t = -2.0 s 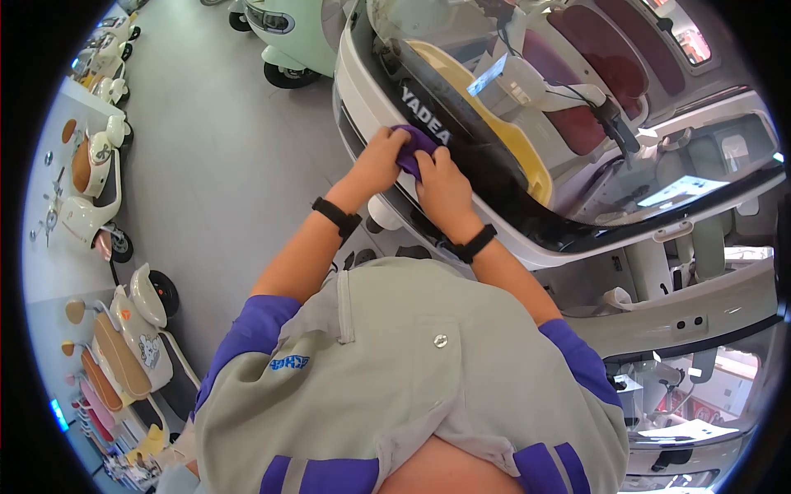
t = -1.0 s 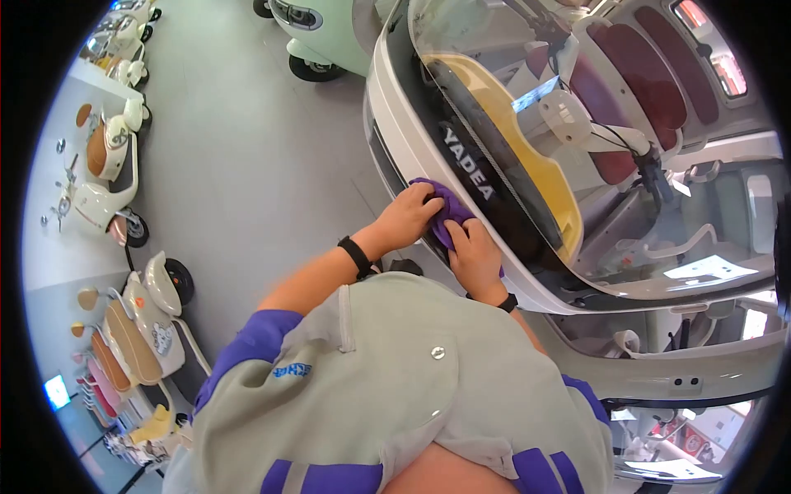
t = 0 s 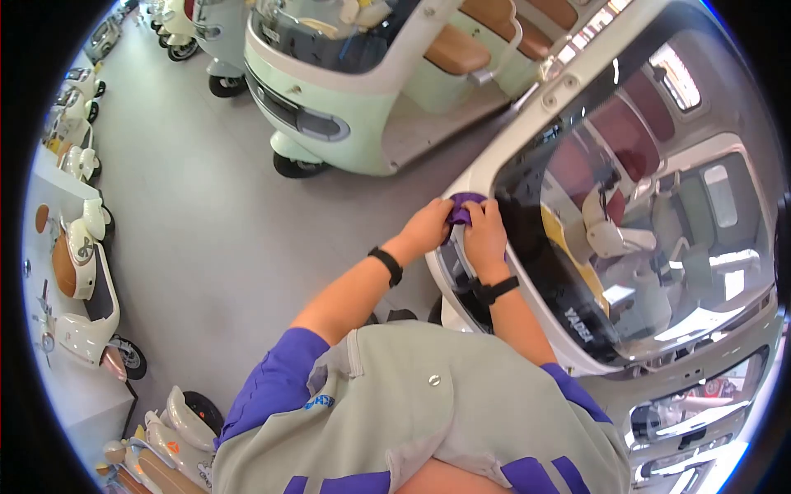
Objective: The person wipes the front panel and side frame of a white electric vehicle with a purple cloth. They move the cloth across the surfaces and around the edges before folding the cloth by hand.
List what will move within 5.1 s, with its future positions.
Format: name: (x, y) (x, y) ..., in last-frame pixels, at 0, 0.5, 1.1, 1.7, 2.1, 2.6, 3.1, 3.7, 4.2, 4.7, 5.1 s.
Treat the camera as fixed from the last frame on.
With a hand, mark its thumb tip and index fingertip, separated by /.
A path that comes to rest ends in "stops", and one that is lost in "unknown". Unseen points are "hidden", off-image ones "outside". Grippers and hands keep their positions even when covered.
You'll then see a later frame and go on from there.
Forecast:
purple cloth: (465, 206) (394, 70) (373, 40) outside (362, 33) outside (392, 3) (372, 40) (365, 42) (394, 23) (408, 68)
left hand: (445, 222)/(450, 207) (375, 85)/(380, 70) (362, 55)/(371, 38) outside (350, 49)/(357, 30) (376, 8)/outside (377, 20)/(386, 2) (357, 47)/(368, 37) (351, 50)/(364, 38) (382, 33)/(394, 19) (388, 73)/(404, 63)
right hand: (470, 222)/(466, 205) (415, 92)/(410, 71) (382, 54)/(379, 40) outside (368, 42)/(366, 25) (395, 6)/outside (395, 19)/(395, 0) (374, 55)/(377, 42) (362, 59)/(373, 44) (393, 41)/(402, 26) (411, 84)/(413, 72)

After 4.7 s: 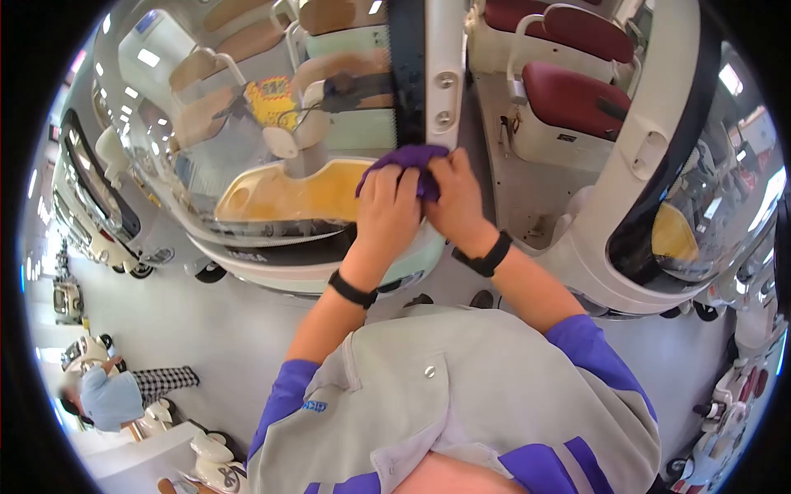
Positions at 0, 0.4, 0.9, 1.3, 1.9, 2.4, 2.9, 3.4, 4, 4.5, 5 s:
purple cloth: (410, 167) (468, 205) (624, 219) (681, 155) (646, 240) (601, 257) (656, 296) (690, 303) (649, 308) (700, 297) (710, 278)
left hand: (412, 195)/(415, 168) (454, 229)/(464, 208) (606, 234)/(620, 218) (656, 176)/(675, 158) (629, 247)/(645, 242) (584, 259)/(597, 259) (645, 311)/(654, 306) (686, 317)/(688, 314) (645, 326)/(652, 324) (690, 313)/(700, 306) (711, 294)/(712, 289)
right hand: (429, 189)/(423, 163) (484, 220)/(477, 207) (628, 235)/(633, 216) (682, 177)/(689, 153) (642, 263)/(656, 240) (600, 278)/(611, 262) (651, 309)/(661, 300) (682, 314)/(691, 308) (638, 326)/(644, 318) (698, 305)/(702, 299) (702, 286)/(708, 279)

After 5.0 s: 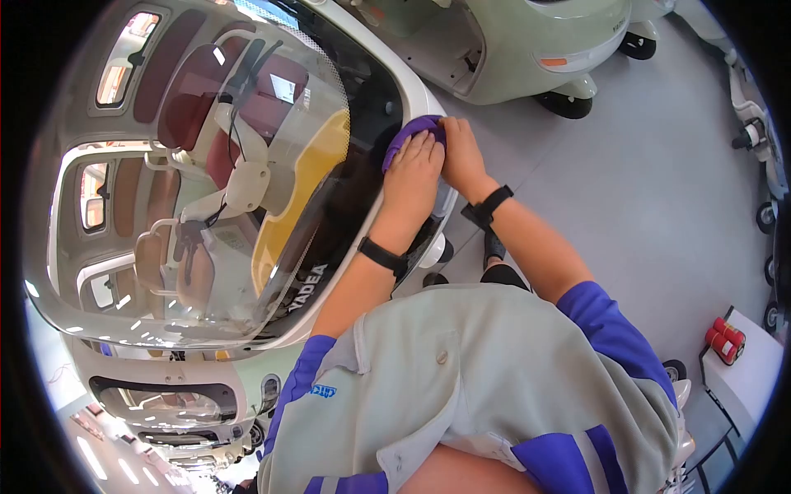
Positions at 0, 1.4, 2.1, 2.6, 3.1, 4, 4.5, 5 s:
purple cloth: (418, 133) (412, 232) (377, 290) (321, 335) (385, 273) (407, 150) (445, 137) (582, 36)
left hand: (434, 163)/(438, 142) (413, 267)/(416, 259) (375, 317)/(382, 303) (320, 357)/(326, 347) (383, 303)/(387, 292) (431, 177)/(430, 159) (469, 149)/(466, 143) (557, 49)/(564, 24)
right hand: (439, 146)/(437, 123) (429, 236)/(433, 216) (399, 293)/(394, 276) (348, 342)/(344, 330) (408, 276)/(412, 260) (433, 147)/(430, 131) (462, 144)/(460, 130) (598, 51)/(595, 32)

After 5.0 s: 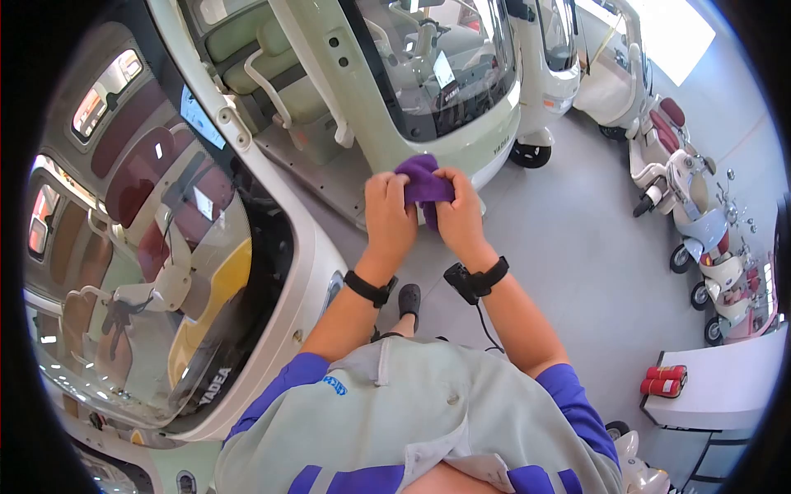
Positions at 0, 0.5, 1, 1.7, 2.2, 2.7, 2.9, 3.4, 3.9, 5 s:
purple cloth: (424, 183) (387, 106) (368, 42) (445, 139) (500, 109) (511, 101) (503, 112) (467, 134) (509, 104) (461, 140)
left hand: (403, 198)/(407, 177) (392, 122)/(387, 105) (371, 61)/(366, 44) (448, 153)/(449, 141) (505, 122)/(505, 112) (514, 115)/(516, 107) (505, 128)/(507, 118) (465, 158)/(470, 145) (511, 122)/(512, 111) (457, 153)/(464, 145)
right hand: (439, 192)/(437, 176) (398, 114)/(392, 97) (377, 51)/(371, 34) (455, 151)/(452, 135) (508, 119)/(507, 108) (520, 108)/(518, 99) (513, 120)/(511, 110) (479, 144)/(475, 130) (519, 114)/(519, 104) (472, 153)/(472, 140)

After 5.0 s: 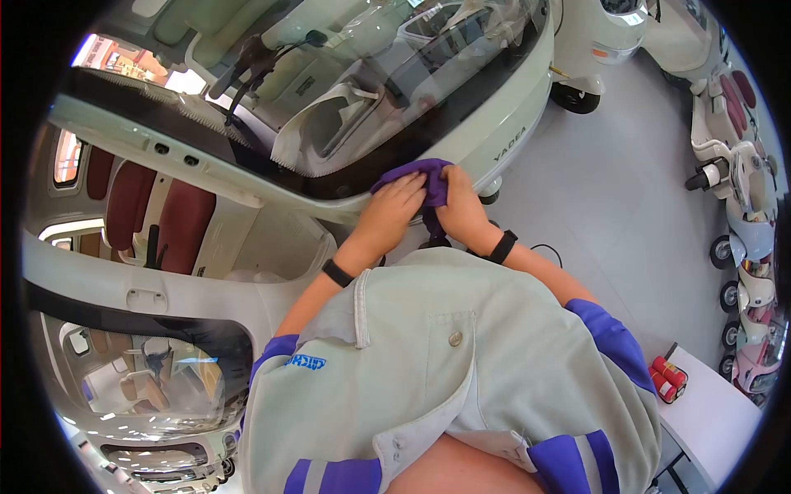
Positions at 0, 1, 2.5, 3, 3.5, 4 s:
purple cloth: (420, 178) (472, 123) outside outside (645, 9) (682, 39)
left hand: (408, 208)/(423, 190) (472, 152)/(479, 132) outside outside (647, 19)/(646, 15) (680, 28)/(679, 27)
right hand: (438, 195)/(441, 171) (491, 129)/(485, 111) (616, 3)/outside outside (650, 15)/(648, 9) (680, 36)/(676, 30)

